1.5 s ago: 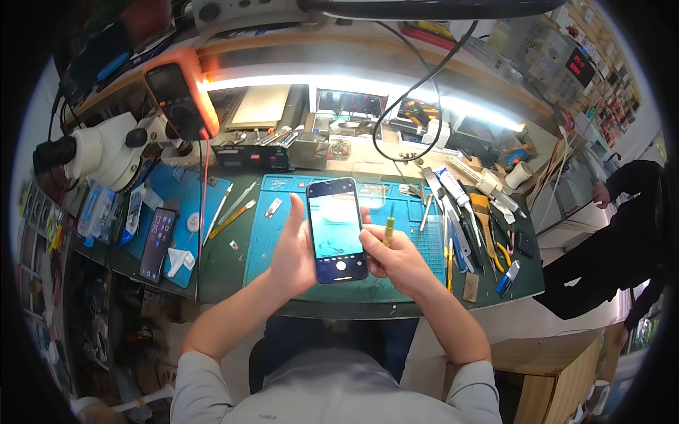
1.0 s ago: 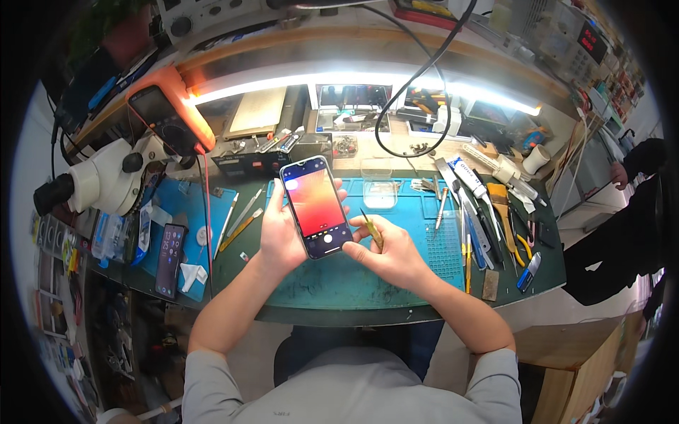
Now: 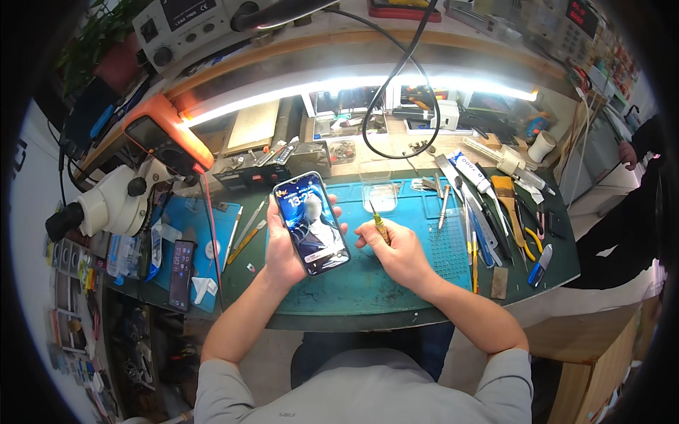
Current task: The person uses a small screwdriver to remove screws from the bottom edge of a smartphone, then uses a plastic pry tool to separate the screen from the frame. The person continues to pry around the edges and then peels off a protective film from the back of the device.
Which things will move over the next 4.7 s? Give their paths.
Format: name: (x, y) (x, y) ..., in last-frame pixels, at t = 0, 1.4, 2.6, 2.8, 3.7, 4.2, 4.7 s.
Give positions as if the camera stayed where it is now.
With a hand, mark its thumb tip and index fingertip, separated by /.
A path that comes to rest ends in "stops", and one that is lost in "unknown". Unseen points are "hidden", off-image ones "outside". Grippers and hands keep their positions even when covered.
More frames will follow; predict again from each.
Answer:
smartphone: (312, 224) (297, 206) (296, 205) (300, 206) stops
yellow-green screwdriver: (381, 227) (358, 227) (357, 227) (366, 231) (367, 232) stops
left hand: (271, 195)/(322, 185) (311, 222)/(320, 203) (319, 222)/(327, 205) (326, 226)/(333, 208) (329, 225)/(340, 212) stops
right hand: (364, 227)/(361, 234) (377, 239)/(366, 222) (371, 241)/(364, 224) (374, 236)/(376, 230) (374, 238)/(375, 231) (369, 241)/(372, 231) (372, 233)/(373, 239)

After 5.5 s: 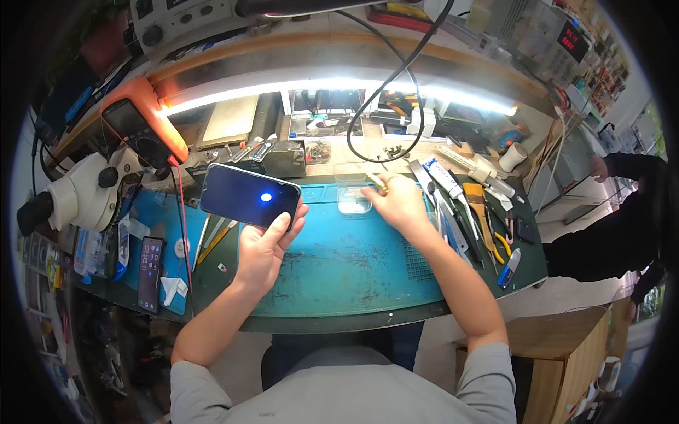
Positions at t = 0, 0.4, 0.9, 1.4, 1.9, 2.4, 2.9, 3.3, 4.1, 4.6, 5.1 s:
smartphone: (250, 198) (245, 198) (253, 197) (247, 196) (242, 198) (237, 196) (230, 195) (229, 191) (254, 203) (264, 205) (265, 209)
yellow-green screwdriver: (378, 181) (448, 237) (460, 320) (389, 205) (364, 208) (436, 267) (445, 284) (345, 223) (357, 232) (369, 240) (331, 229)
small clear plastic container: (354, 199) (426, 243) (440, 296) (367, 222) (348, 214) (339, 214) (339, 214) (335, 206) stops
left hand: (286, 215)/(294, 201) (279, 216)/(288, 202) (285, 215)/(295, 203) (281, 213)/(292, 199) (277, 216)/(287, 198) (270, 214)/(282, 198) (265, 209)/(274, 193) (263, 204)/(272, 188) (279, 224)/(286, 206) (282, 222)/(292, 205) (279, 224)/(292, 208)
right hand: (371, 190)/(378, 184) (435, 238)/(441, 228) (466, 299)/(467, 296) (380, 212)/(381, 202) (361, 218)/(365, 211) (429, 292)/(438, 289) (428, 286)/(427, 274) (355, 229)/(345, 217) (538, 334)/(533, 344) (379, 256)/(371, 228) (345, 242)/(336, 226)

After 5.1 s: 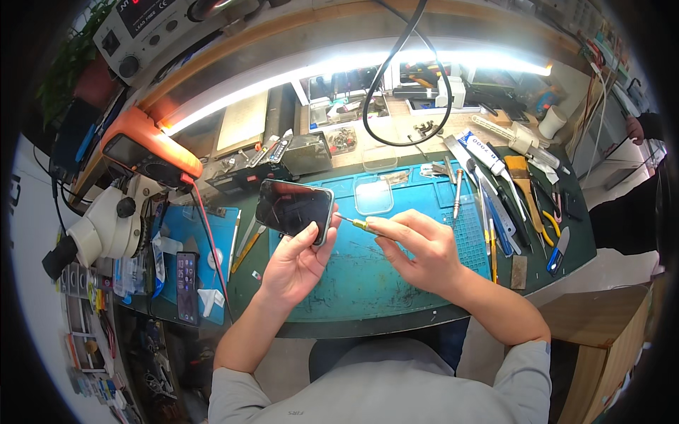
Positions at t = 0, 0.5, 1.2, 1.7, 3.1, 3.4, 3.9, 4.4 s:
smartphone: (294, 211) (295, 211) (289, 209) (293, 209) (271, 196) (250, 209) (278, 223) (283, 223)
yellow-green screwdriver: (366, 226) (363, 227) (362, 227) (370, 233) (390, 222) (380, 221) (344, 240) (344, 241)
left hand: (311, 225)/(324, 205) (311, 226)/(324, 205) (314, 224)/(325, 207) (323, 227)/(332, 213) (310, 228)/(301, 187) (255, 229)/(275, 185) (258, 208)/(291, 198) (257, 206)/(296, 200)
right hand: (384, 238)/(371, 223) (378, 241)/(368, 222) (383, 238)/(368, 223) (378, 238)/(374, 227) (379, 232)/(382, 227) (372, 230)/(371, 224) (364, 254)/(353, 243) (364, 254)/(351, 243)

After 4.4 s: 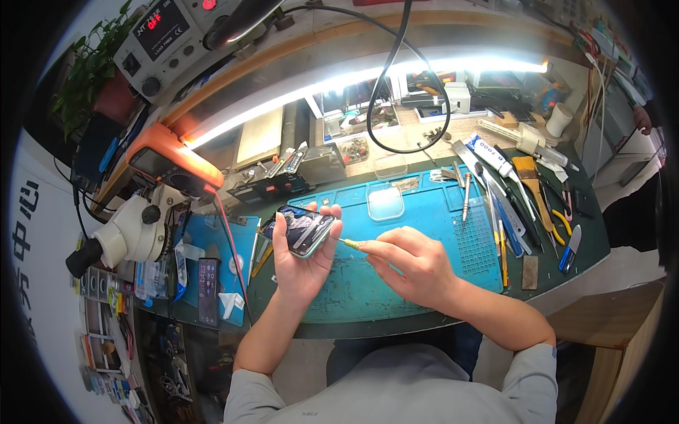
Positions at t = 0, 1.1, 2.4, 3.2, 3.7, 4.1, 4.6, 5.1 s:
smartphone: (299, 230) (291, 231) (292, 242) stops
yellow-green screwdriver: (355, 245) (355, 246) (358, 261) (368, 262) stops
left hand: (275, 215)/(311, 208) (284, 220)/(305, 206) (299, 241)/(309, 218) stops
right hand: (375, 257)/(362, 246) (374, 258)/(363, 247) (365, 270)/(367, 262) (365, 267)/(369, 259) (367, 268)/(373, 266) stops

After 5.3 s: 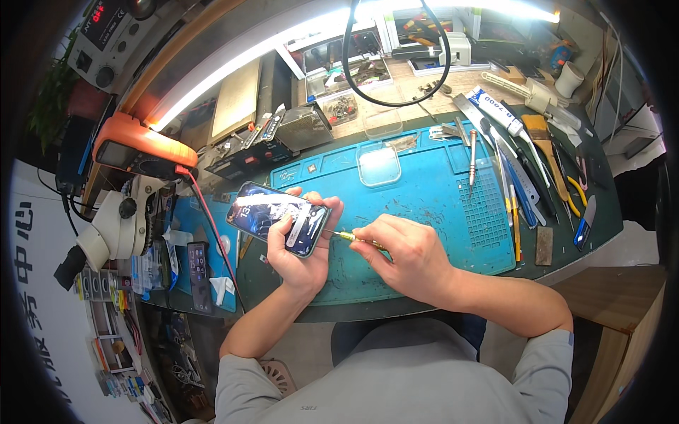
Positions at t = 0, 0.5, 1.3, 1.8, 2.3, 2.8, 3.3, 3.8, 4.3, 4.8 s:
smartphone: (273, 218) (260, 219) (272, 218) (275, 217) (269, 215) (266, 205) (283, 208) (285, 208) (285, 208) (269, 213)
yellow-green screwdriver: (355, 238) (419, 161) hidden hidden hidden (446, 107) stops
purple screwdriver: hidden hidden hidden hidden (437, 129) (384, 204) (349, 223) (347, 224) (346, 223) (355, 231)
right hand: (358, 247)/(369, 240) (423, 172)/(419, 155) (361, 60)/(349, 51) (353, 57)/(356, 57) (461, 93)/(455, 92) (387, 216)/(370, 189) (373, 235)/(354, 220) (372, 233)/(350, 218) (368, 234)/(350, 216) (364, 237)/(356, 221)

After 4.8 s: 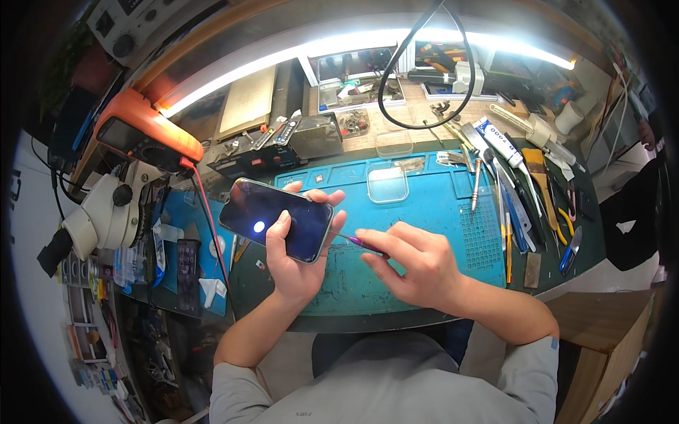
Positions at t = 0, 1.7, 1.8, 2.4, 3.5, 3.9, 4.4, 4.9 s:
left hand: (282, 214)/(298, 186) (295, 224)/(305, 195) (295, 225)/(305, 195) (297, 224)/(306, 194) (297, 226)/(309, 195) stops
right hand: (372, 252)/(366, 236) (365, 257)/(371, 252) (365, 257)/(371, 252) (366, 251)/(370, 245) (368, 253)/(375, 250) stops

